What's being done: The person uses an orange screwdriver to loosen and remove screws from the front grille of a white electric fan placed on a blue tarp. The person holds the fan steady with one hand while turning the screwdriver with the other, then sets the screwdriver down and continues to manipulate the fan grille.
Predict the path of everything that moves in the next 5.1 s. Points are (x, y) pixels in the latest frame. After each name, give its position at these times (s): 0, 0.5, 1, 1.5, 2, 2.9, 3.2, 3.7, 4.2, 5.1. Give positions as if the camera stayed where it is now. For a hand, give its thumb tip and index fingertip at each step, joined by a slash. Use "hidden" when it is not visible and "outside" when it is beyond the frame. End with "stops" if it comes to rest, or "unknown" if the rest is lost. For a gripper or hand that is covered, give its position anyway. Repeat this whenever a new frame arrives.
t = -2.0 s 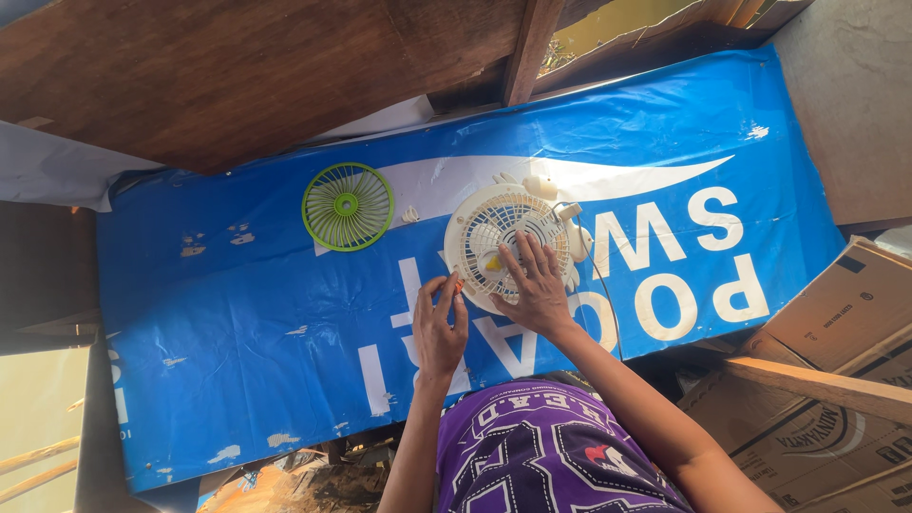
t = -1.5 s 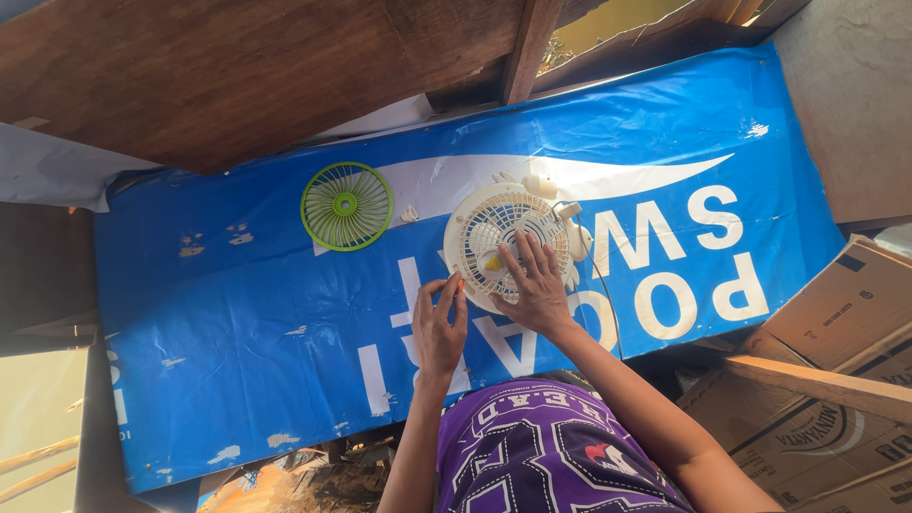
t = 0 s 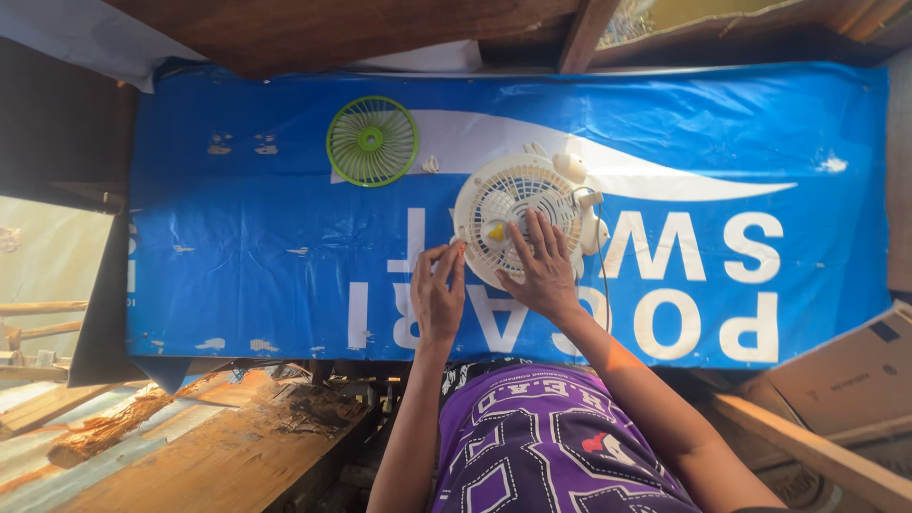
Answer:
small orange screwdriver: (460, 248) (458, 240) (457, 241) (459, 242) (461, 246) (460, 252) (459, 253) (457, 251) (522, 296) (491, 237)
left hand: (460, 260)/(458, 242) (454, 253)/(453, 234) (457, 254)/(456, 232) (459, 257)/(457, 235) (463, 260)/(460, 241) (463, 264)/(459, 244) (458, 265)/(456, 242) (458, 264)/(453, 244) (521, 308)/(517, 280) (481, 299)/(471, 255)
right hand: (499, 275)/(511, 225) (501, 277)/(512, 225) (501, 279)/(507, 227) (500, 280)/(506, 228) (499, 281)/(506, 230) (500, 282)/(506, 232) (499, 283)/(507, 232) (504, 280)/(508, 231) (518, 313)/(514, 277) (496, 247)/(499, 225)

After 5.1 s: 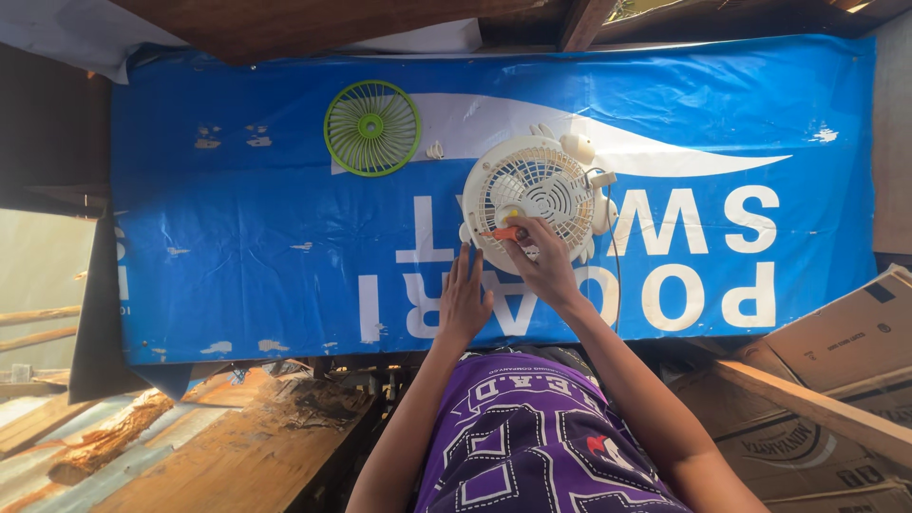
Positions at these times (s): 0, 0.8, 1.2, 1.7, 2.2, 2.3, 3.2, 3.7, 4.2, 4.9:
right hand: (507, 244)/(508, 220) (494, 231)/(495, 208) (497, 229)/(496, 206) (499, 234)/(492, 211) (494, 236)/(497, 218) (498, 241)/(497, 220) (500, 228)/(504, 223) (497, 229)/(502, 219) (501, 231)/(507, 206) (502, 233)/(508, 213)

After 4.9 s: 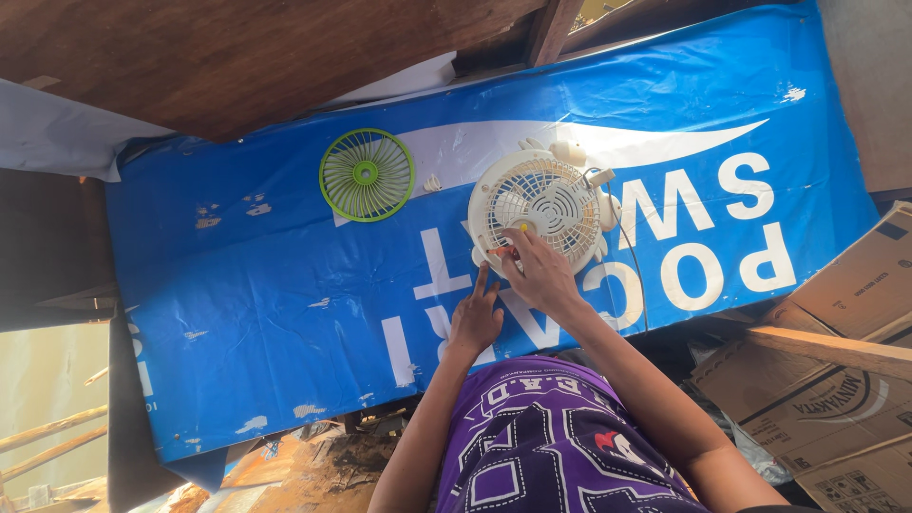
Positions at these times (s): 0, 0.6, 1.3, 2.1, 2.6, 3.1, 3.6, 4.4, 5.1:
small orange screwdriver: (499, 252) (497, 252) (477, 245) (479, 248) stops
left hand: (499, 313)/(495, 285) (485, 280)/(477, 256) (475, 251)/(473, 235) (479, 255)/(478, 234) (487, 261)/(486, 241) stops
right hand: (505, 256)/(507, 236) (497, 263)/(502, 240) (531, 250)/(543, 208) stops

